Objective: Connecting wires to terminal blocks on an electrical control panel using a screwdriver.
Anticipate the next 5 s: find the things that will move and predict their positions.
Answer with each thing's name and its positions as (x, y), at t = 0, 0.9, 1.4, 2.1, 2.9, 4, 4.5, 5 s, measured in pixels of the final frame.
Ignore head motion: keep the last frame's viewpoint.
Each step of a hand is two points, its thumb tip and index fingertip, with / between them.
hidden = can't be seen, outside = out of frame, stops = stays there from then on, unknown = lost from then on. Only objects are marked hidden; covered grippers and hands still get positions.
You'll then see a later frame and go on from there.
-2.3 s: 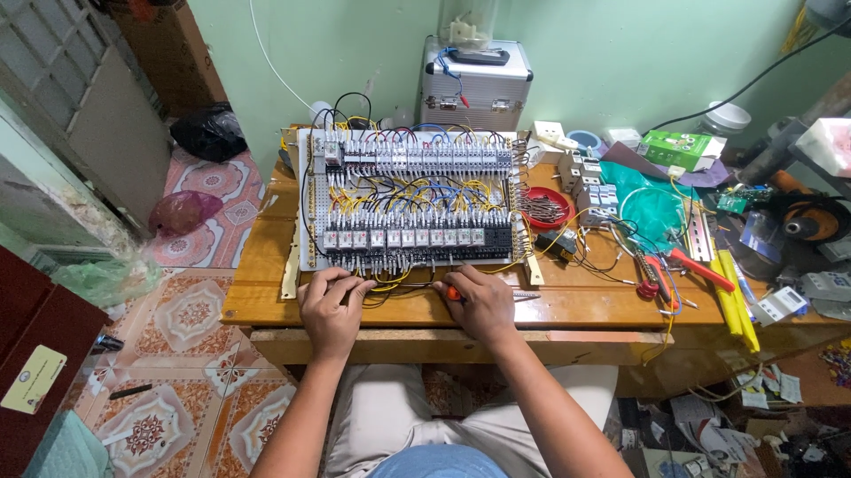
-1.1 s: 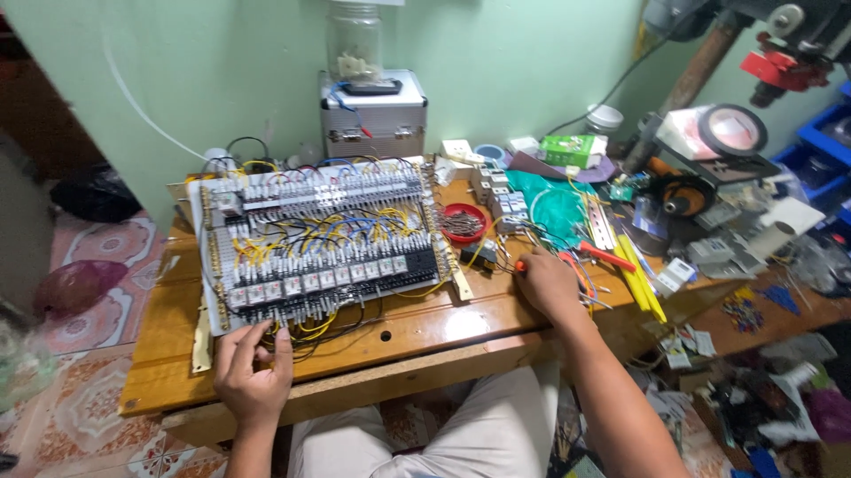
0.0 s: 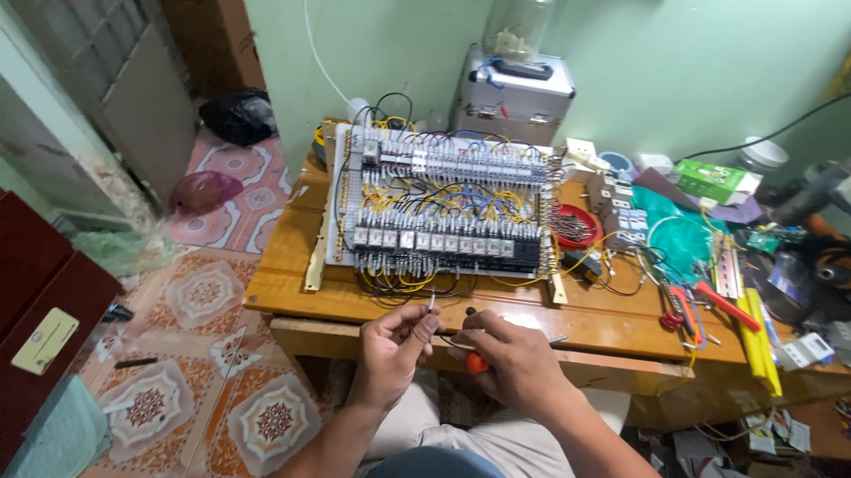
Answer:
orange and blue screwdriver: (495, 357) (471, 331) (469, 329) (464, 327) (424, 241) hidden (387, 248) hidden
short black wire with white ends: (445, 339) (409, 387) (409, 397) (411, 369) (399, 316) (385, 327) (388, 325) (393, 324)
left hand: (436, 320)/(441, 311) (438, 347)/(434, 337) (426, 340)/(425, 337) (428, 338)/(424, 326) (391, 279)/(388, 279) stops
right hand: (473, 359)/(460, 340) (439, 327)/(450, 334) (435, 325)/(444, 333) (434, 320)/(444, 326) (404, 253)/(409, 231) (371, 241)/(386, 237) (378, 258)/(376, 240) (387, 245)/(380, 231)

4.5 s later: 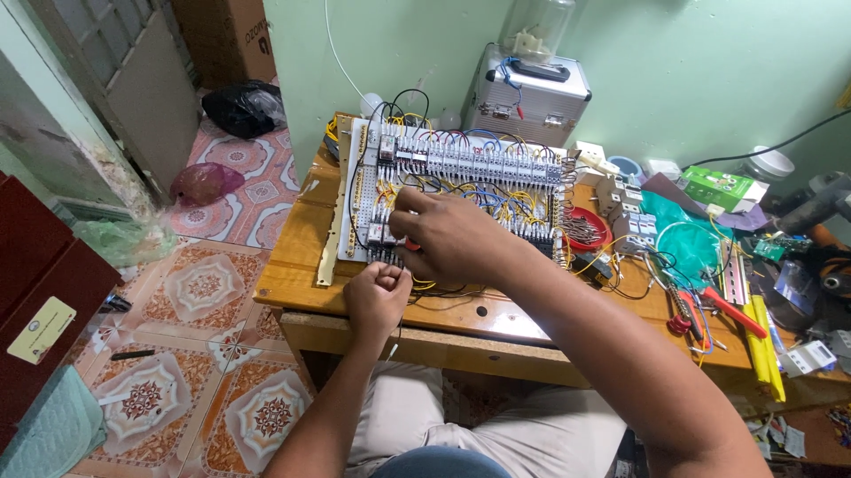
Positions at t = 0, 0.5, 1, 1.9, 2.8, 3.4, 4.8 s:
orange and blue screwdriver: (411, 246) hidden hidden hidden hidden hidden (489, 330)
short black wire with white ends: (400, 323) (406, 322) (403, 325) (398, 330) (397, 330) (400, 330) (435, 296)
left hand: (402, 277)/(400, 280) (402, 277)/(400, 279) (403, 278)/(401, 280) (402, 277)/(400, 281) (402, 273)/(400, 274) (405, 274)/(400, 272) (442, 298)/(438, 298)
right hand: (402, 255)/(400, 237) (411, 242)/(403, 228) (402, 236)/(398, 222) (398, 245)/(396, 223) (405, 252)/(390, 232) (415, 257)/(397, 231) (454, 288)/(453, 281)

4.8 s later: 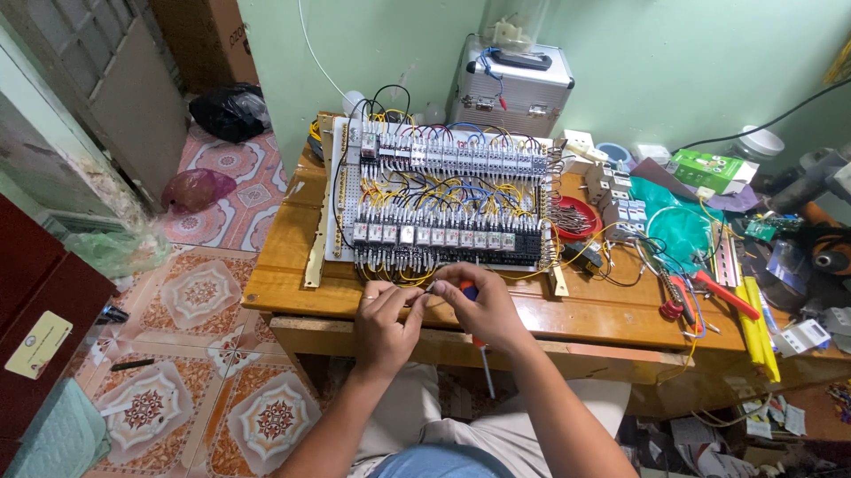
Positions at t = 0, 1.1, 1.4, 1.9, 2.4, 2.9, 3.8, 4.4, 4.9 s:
orange and blue screwdriver: (476, 325) (500, 306) (518, 289) (474, 249) (466, 256) hidden hidden hidden (455, 250)
short black wire with white ends: (420, 293) (443, 279) (443, 276) (442, 275) (442, 275) hidden hidden hidden hidden
left hand: (427, 295)/(424, 296) (444, 278)/(442, 281) (442, 280)/(443, 286) (438, 282)/(440, 282) stops
right hand: (439, 285)/(438, 277) (477, 272)/(466, 266) (501, 262)/(495, 260) (473, 239)/(473, 237) (463, 248)/(463, 246) (441, 266)/(448, 262) (449, 255)/(439, 244) (453, 250)/(445, 239) (457, 254)/(451, 242)

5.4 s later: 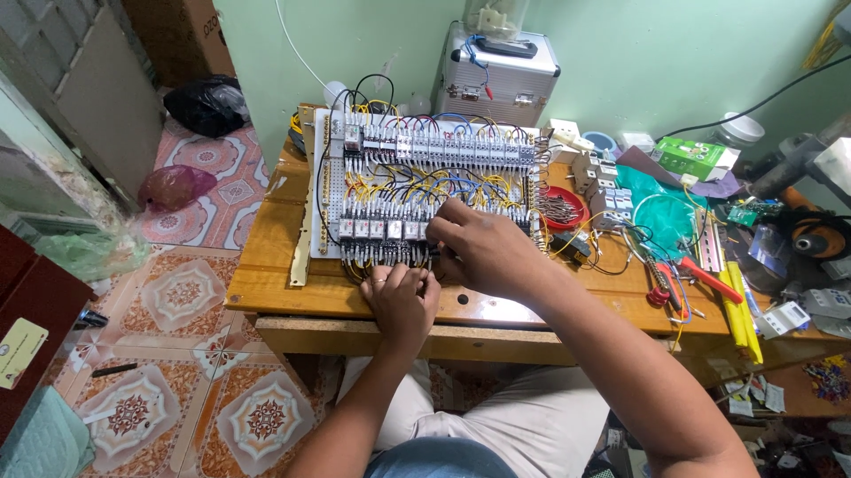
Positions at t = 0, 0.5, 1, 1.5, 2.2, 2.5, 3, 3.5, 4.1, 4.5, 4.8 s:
orange and blue screwdriver: (442, 246) (441, 249) (440, 251) (441, 246) hidden hidden hidden (624, 249) (624, 253) stops
right hand: (443, 249)/(438, 240) (437, 251)/(434, 243) (443, 260)/(434, 247) (445, 252)/(447, 237) (440, 255)/(447, 238) (433, 247)/(442, 237) (426, 244)/(434, 242) (615, 233)/(637, 210) (604, 273)/(604, 271) (599, 255)/(610, 276) (608, 259)/(625, 271)

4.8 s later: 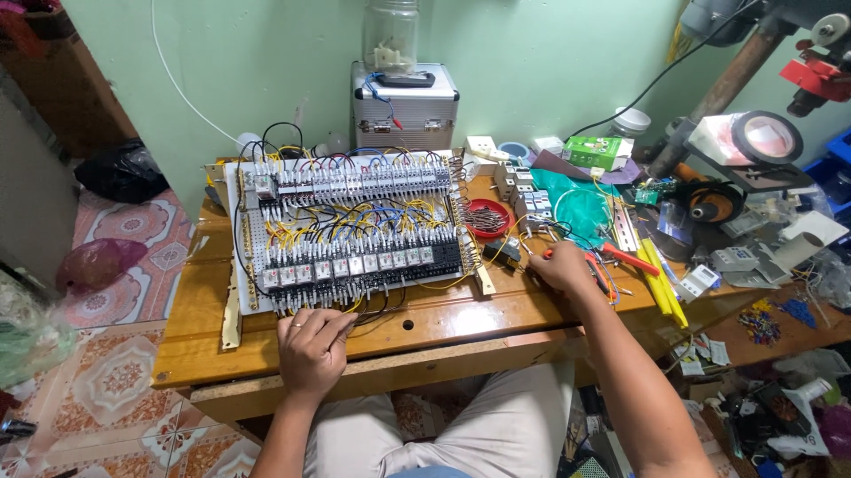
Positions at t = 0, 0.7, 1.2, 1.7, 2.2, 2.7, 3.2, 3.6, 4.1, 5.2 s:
orange and blue screwdriver: (548, 255) (551, 278) (421, 363) (424, 359) (416, 352) (415, 338) (428, 275) (336, 275) (321, 276) (287, 285)
short black wire with white ends: hidden (523, 269) (389, 379) (377, 371) (377, 369) (365, 326) (313, 352) (325, 355) stops
left hand: (348, 321)/(355, 317) (345, 322)/(344, 313) (382, 335)/(381, 323) (392, 372)/(391, 363) (383, 367)/(382, 359) (366, 340)/(358, 334) (304, 312)/(303, 316) (316, 317)/(320, 320) stops
right hand: (536, 259)/(551, 268) (518, 277)/(520, 287) (387, 373)/(404, 378) (387, 357)/(393, 359) (382, 354)/(396, 357) (387, 353)/(390, 318) (411, 298)/(400, 266) (326, 288)/(325, 270) (312, 289)/(313, 278) (296, 293)/(274, 282)

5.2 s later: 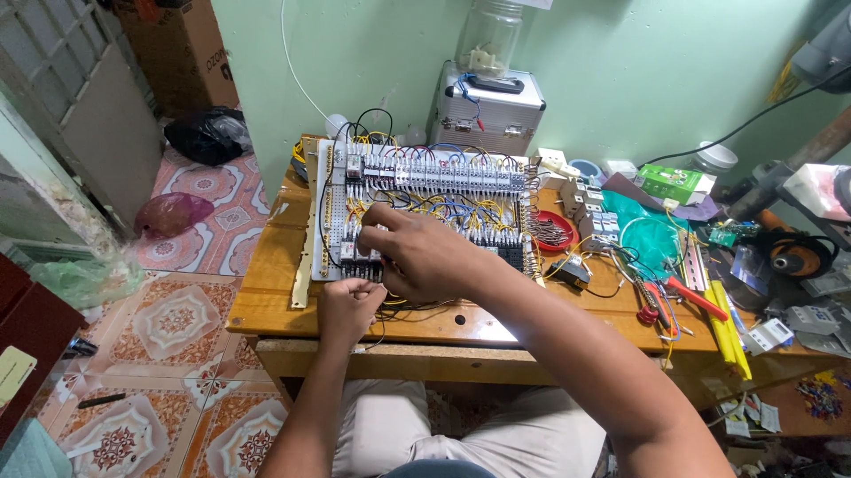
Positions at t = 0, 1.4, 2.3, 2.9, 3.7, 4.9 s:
orange and blue screwdriver: (376, 255) (390, 257) (394, 259) (383, 262) hidden (409, 252)
right hand: (384, 264)/(366, 251) (387, 267)/(377, 253) (385, 269)/(377, 259) (383, 267)/(368, 251) (383, 269)/(376, 255) (384, 266)/(396, 252)

